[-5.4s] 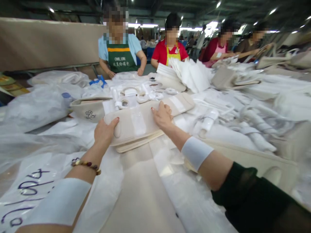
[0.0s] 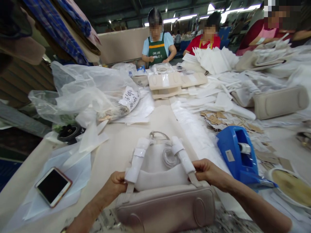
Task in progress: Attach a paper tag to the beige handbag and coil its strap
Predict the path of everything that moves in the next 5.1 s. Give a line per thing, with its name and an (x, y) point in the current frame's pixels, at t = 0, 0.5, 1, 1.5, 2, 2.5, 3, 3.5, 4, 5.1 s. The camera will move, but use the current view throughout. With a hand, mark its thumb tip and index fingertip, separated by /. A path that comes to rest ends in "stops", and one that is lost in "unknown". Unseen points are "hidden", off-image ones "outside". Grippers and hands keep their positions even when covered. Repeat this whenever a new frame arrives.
beige handbag with wrapped straps: (164, 189) (167, 188) (169, 183) (168, 184) (167, 185) (167, 186) (170, 184) (170, 183) (170, 181) (171, 180)
left hand: (138, 189)/(139, 186) (135, 182)/(138, 188) (133, 182)/(136, 187) (134, 184)/(142, 183) (125, 186)/(143, 178) (133, 195)/(142, 182) (139, 192)/(140, 175) (145, 197)/(138, 175) (149, 181)/(143, 177) (151, 167)/(140, 156)

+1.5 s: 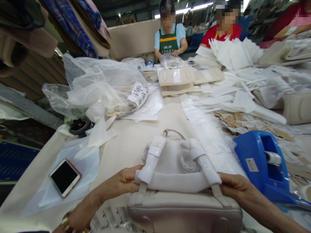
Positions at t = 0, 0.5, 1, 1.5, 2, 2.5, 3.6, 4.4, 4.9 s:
beige handbag with wrapped straps: (181, 192) (179, 192) (180, 194) (182, 192) (181, 189) (182, 188) (182, 185) (183, 188) (184, 188)
left hand: (143, 188)/(152, 187) (135, 190)/(152, 181) (142, 200)/(150, 184) (148, 198)/(149, 177) (154, 202)/(147, 176) (158, 185)/(151, 179) (160, 169)/(148, 156) (154, 159)/(159, 153) (165, 165)/(166, 156)
right hand: (211, 186)/(204, 187) (215, 196)/(214, 204) (226, 204)/(211, 202) (227, 193)/(213, 187) (214, 203)/(208, 176) (206, 185)/(206, 178) (173, 190)/(166, 175) stops

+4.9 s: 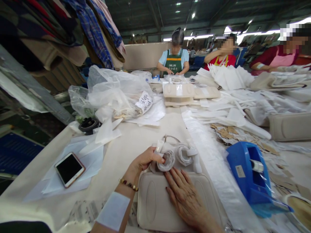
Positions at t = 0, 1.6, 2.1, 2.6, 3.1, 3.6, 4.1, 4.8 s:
beige handbag with wrapped straps: (179, 185) hidden hidden (176, 167) (179, 171) (179, 175) (173, 168) (176, 164)

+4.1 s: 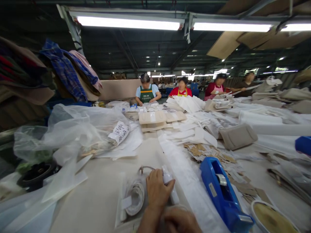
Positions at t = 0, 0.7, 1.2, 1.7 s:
beige handbag with wrapped straps: (151, 207) (153, 200) (153, 199) (151, 203)
left hand: (169, 178)/(164, 173) (170, 185)/(168, 173) (168, 186)/(170, 179) (168, 184)/(169, 179)

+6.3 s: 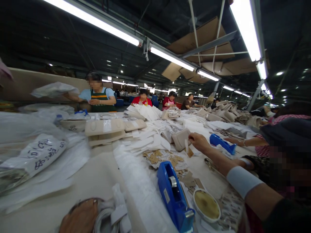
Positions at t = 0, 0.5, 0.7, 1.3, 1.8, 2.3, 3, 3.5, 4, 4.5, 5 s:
beige handbag with wrapped straps: (104, 216) outside stops
brown paper tag with string: (190, 151) (173, 147) (146, 162) (93, 213) (95, 200) (81, 216) (105, 215) (96, 228) (95, 221) (88, 224) (102, 209)
left hand: (91, 213)/(98, 209) (93, 194)/(94, 199) (101, 192)/(101, 193) (100, 198)/(103, 175) (101, 198)/(108, 194) (97, 199)/(104, 181) (89, 198)/(93, 190) (83, 195)/(86, 195) (76, 197)/(82, 193) (76, 199)/(83, 195) (93, 198)/(98, 194)
right hand: (185, 138)/(187, 138) (167, 136)/(167, 137) (148, 142)/(149, 144) (92, 168)/(94, 171) (95, 162)/(96, 167) (103, 162)/(102, 165) (90, 191)/(90, 196) (78, 221)/(95, 174) (94, 194)/(97, 186) (95, 230)/outside (101, 191)/(113, 191)

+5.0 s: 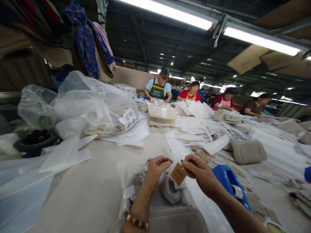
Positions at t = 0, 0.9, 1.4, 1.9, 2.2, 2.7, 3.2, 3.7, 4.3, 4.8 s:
brown paper tag with string: (178, 174) (177, 179) (187, 186) (198, 196) (201, 205) (174, 192) (177, 193) (190, 199) (178, 198) (191, 188)
left hand: (171, 162)/(172, 162) (175, 167)/(174, 168) (179, 169)/(176, 171) (184, 188)/(182, 185) (178, 172)/(178, 172) (172, 163)/(172, 165) (170, 161)/(170, 164) (170, 162)/(170, 164) (166, 158)/(166, 160) (160, 154)/(158, 154)
right hand: (182, 161)/(186, 166) (180, 172)/(180, 164) (188, 178)/(185, 168) (196, 184)/(191, 172) (196, 190)/(191, 180) (178, 200)/(176, 181) (177, 201)/(174, 178) (193, 197)/(184, 192) (176, 201)/(176, 206) (187, 188)/(190, 183)

